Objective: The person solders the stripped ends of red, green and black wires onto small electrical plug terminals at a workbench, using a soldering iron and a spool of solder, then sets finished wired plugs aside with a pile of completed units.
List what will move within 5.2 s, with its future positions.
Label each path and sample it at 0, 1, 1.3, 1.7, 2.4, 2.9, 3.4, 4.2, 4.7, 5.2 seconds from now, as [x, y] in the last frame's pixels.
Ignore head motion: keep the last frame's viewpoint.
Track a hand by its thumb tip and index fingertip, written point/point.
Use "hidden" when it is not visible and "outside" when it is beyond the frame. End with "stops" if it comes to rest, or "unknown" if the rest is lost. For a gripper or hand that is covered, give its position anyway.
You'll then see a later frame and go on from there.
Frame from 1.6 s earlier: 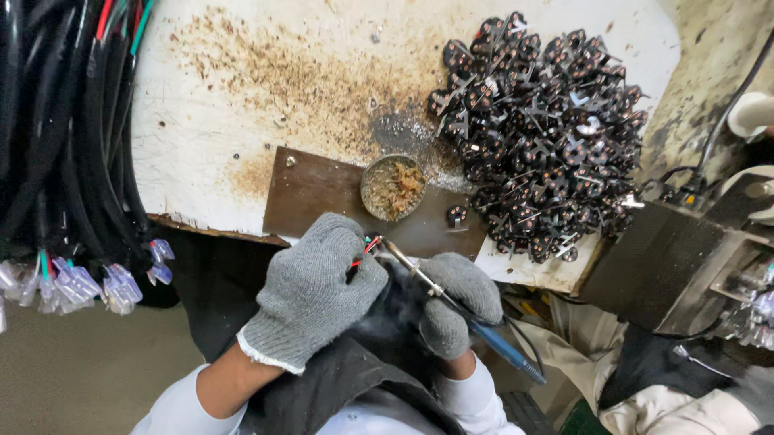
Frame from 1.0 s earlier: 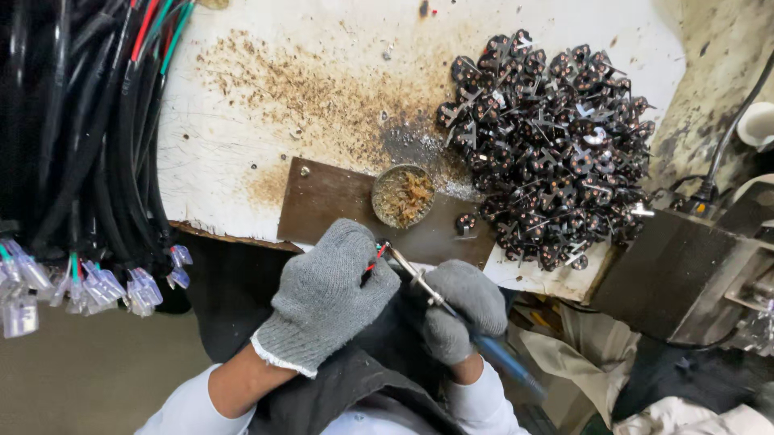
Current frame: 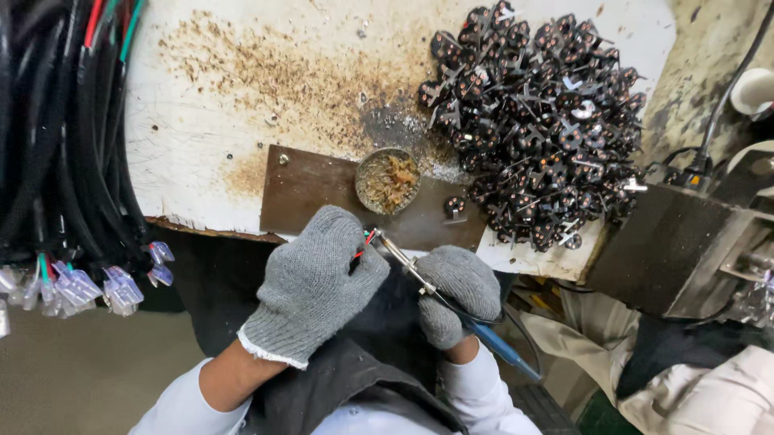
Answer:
blue-handled soldering iron: [460, 314] [465, 307] [515, 313] [489, 277] [454, 264] [455, 268] [481, 250] [449, 265] [420, 288] [435, 285]
black three-wire cable with plug terminal: [359, 254] [362, 247] [365, 248] [366, 249] [311, 236] [322, 239] [332, 238] stops
left hand: [377, 253]/[355, 248] [379, 244]/[359, 245] [377, 245]/[361, 245] [378, 243]/[363, 242] [328, 231]/[306, 234] [338, 231]/[319, 233] [346, 233]/[328, 236] [348, 234]/[330, 228] [349, 234]/[330, 231] [338, 240]/[314, 228]
right hand: [410, 303]/[415, 275] [419, 289]/[417, 270] [485, 290]/[482, 274] [478, 264]/[495, 240] [419, 231]/[442, 222] [424, 229]/[452, 212] [474, 211]/[496, 200] [444, 234]/[458, 223] [426, 233]/[437, 219] [431, 260]/[437, 240]

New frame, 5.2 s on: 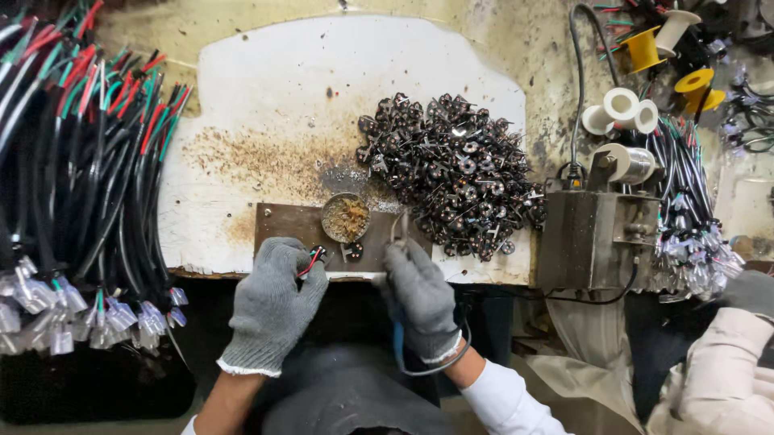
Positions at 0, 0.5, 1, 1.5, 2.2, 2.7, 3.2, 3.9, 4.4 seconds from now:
blue-handled soldering iron: [395, 290] [406, 275] [398, 277] [488, 302] [427, 290] [470, 307] [442, 286] [421, 300] [423, 289]
black three-wire cable with plug terminal: [307, 267] [413, 126] hidden hidden hidden hidden hidden hidden hidden
black three-wire cable: hidden hidden hidden hidden hidden hidden [156, 140] [355, 307] [356, 304]
left hand: [315, 270]/[296, 262] [352, 143]/[383, 119] [274, 152]/[267, 150] [135, 201]/[124, 195] [161, 313]/[67, 350] [178, 264]/[146, 252] [171, 214]/[152, 215] [353, 321]/[353, 311] [367, 306]/[365, 293]
right hand: [390, 273]/[388, 253] [389, 252]/[389, 239] [392, 249]/[396, 237] [447, 277]/[464, 255] [398, 269]/[401, 252] [423, 283]/[425, 289] [407, 260]/[404, 256] [398, 298]/[423, 262] [386, 305]/[414, 257]

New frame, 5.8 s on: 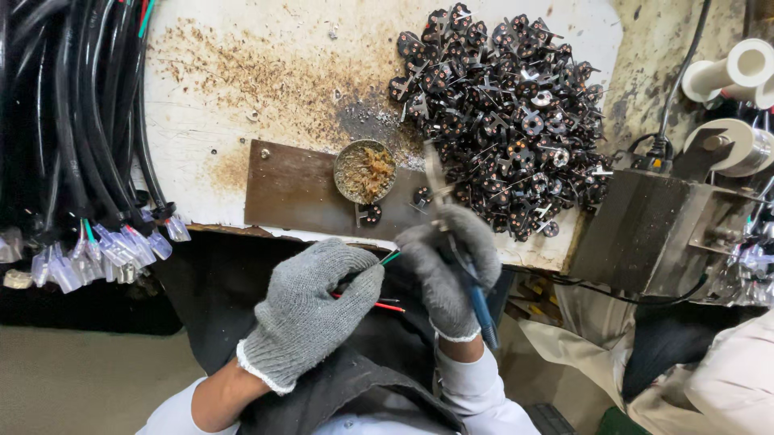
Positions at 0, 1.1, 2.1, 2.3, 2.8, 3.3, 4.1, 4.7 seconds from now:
blue-handled soldering iron: [460, 251] [401, 260] [447, 304] [446, 302] [450, 298] [436, 301] [444, 295] [562, 317]
black three-wire cable: [353, 280] [331, 239] [340, 247] [346, 241] [344, 243] [348, 241] stops
left hand: [374, 273]/[371, 259] [338, 231]/[334, 217] [354, 246]/[345, 234] [358, 246]/[343, 236] [359, 247]/[344, 240] [362, 252]/[342, 241] stops
right hand: [414, 250]/[453, 210] [377, 233]/[380, 217] [408, 292]/[410, 266] [409, 285]/[410, 264] [415, 289]/[416, 264] [401, 296]/[409, 264] [402, 288]/[406, 263] [487, 249]/[506, 236]

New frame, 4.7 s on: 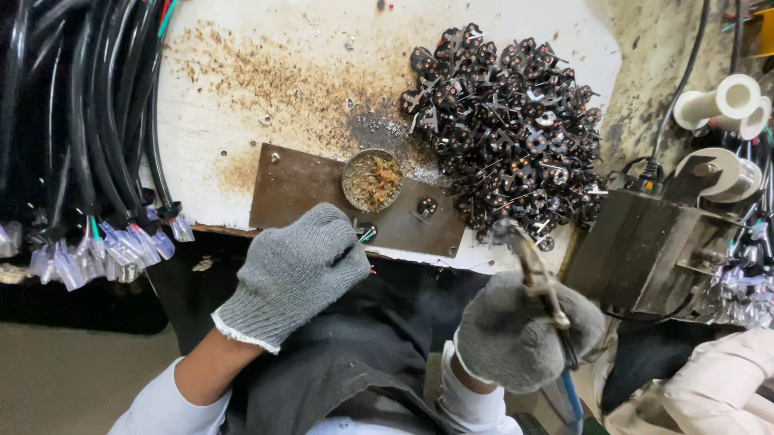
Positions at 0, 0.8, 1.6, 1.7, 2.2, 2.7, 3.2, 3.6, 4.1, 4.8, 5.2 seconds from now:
blue-handled soldering iron: [556, 332] [465, 271] [466, 266] [476, 278] [443, 293] [442, 292] [449, 271] [439, 268] [407, 267] [399, 278] [400, 277]
black three-wire cable: [354, 245] [353, 244] [350, 246] [337, 255] [351, 277] [358, 300] [348, 250] [357, 240] [343, 234] [324, 253] [341, 256]
small round black plug terminal: [365, 231] [365, 231] [365, 231] [360, 236] [368, 249] [383, 266] [385, 256] [386, 250] [389, 248] [362, 234] [361, 234]
small round black plug terminal: [426, 207] [429, 228] [435, 218] [439, 212] stops
left hand: [368, 260]/[347, 249] [365, 260]/[346, 250] [360, 254]/[349, 238] [357, 261]/[349, 234] [364, 304]/[359, 283] [379, 312]/[372, 293] [368, 245]/[359, 241] [372, 235]/[362, 232] [367, 222]/[358, 216] [345, 244]/[336, 237] [357, 255]/[347, 249]
right hand: [485, 262]/[504, 250] [434, 234]/[468, 214] [444, 233]/[474, 220] [457, 249]/[488, 235] [401, 295]/[436, 263] [392, 305]/[435, 263] [407, 253]/[459, 235] [397, 251]/[424, 240] [356, 250]/[389, 238] [370, 252]/[387, 249] [370, 250]/[387, 252]

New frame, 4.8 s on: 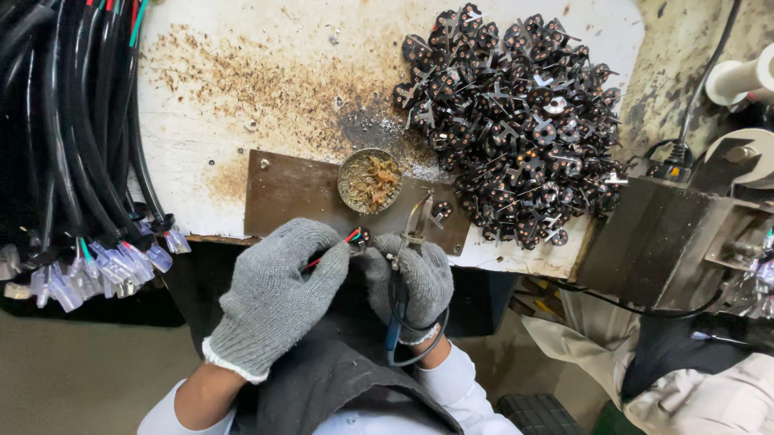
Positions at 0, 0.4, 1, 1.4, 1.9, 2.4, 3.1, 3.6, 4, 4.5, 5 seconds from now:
blue-handled soldering iron: [400, 280] [401, 280] [445, 304] [445, 310] [440, 314] [459, 311] [433, 323] [452, 313] [452, 310] [455, 310] [553, 335]
black three-wire cable: [322, 257] [340, 260] [341, 259] stops
left hand: [343, 248]/[335, 241] [356, 259]/[345, 252] [364, 255]/[345, 250] [365, 255]/[344, 254] stops
right hand: [370, 253]/[387, 251] [370, 252]/[387, 254] [406, 282]/[416, 260] [411, 296]/[413, 274] [396, 300]/[403, 274] [411, 301]/[416, 277] [397, 311]/[405, 283] [412, 301]/[415, 278] [412, 297]/[413, 277] [412, 296]/[413, 276] [508, 337]/[518, 294]

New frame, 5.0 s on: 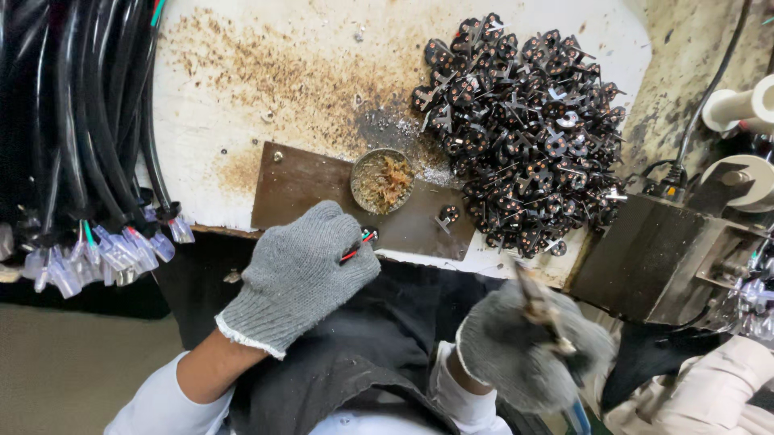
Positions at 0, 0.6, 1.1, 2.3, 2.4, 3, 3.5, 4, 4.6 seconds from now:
blue-handled soldering iron: [559, 344] [463, 266] [438, 282] [415, 259] [412, 267] [429, 279] [444, 275] [440, 273] [532, 355]
black three-wire cable: [350, 254] [351, 253] [347, 253] [322, 261] [322, 260] [623, 87] hidden hidden hidden
small round black plug terminal: [369, 234] [368, 235] [366, 234] [340, 237] [341, 237] outside hidden hidden hidden
small round black plug terminal: [449, 215] [426, 217] [397, 223] [378, 222] stops
left hand: [373, 258]/[346, 253] [374, 256]/[347, 251] [366, 253]/[341, 249] [341, 253]/[316, 259] [341, 246]/[316, 252] [522, 110]/[545, 78] [316, 59]/[314, 51] [420, 281]/[418, 274] [154, 171]/[135, 164]
right hand: [515, 344]/[524, 302] [453, 236]/[481, 210] [419, 249]/[444, 228] [415, 232]/[417, 217] [412, 233]/[409, 212] [417, 237]/[424, 226] [434, 235]/[448, 223] [425, 228]/[436, 217] [506, 320]/[543, 286]

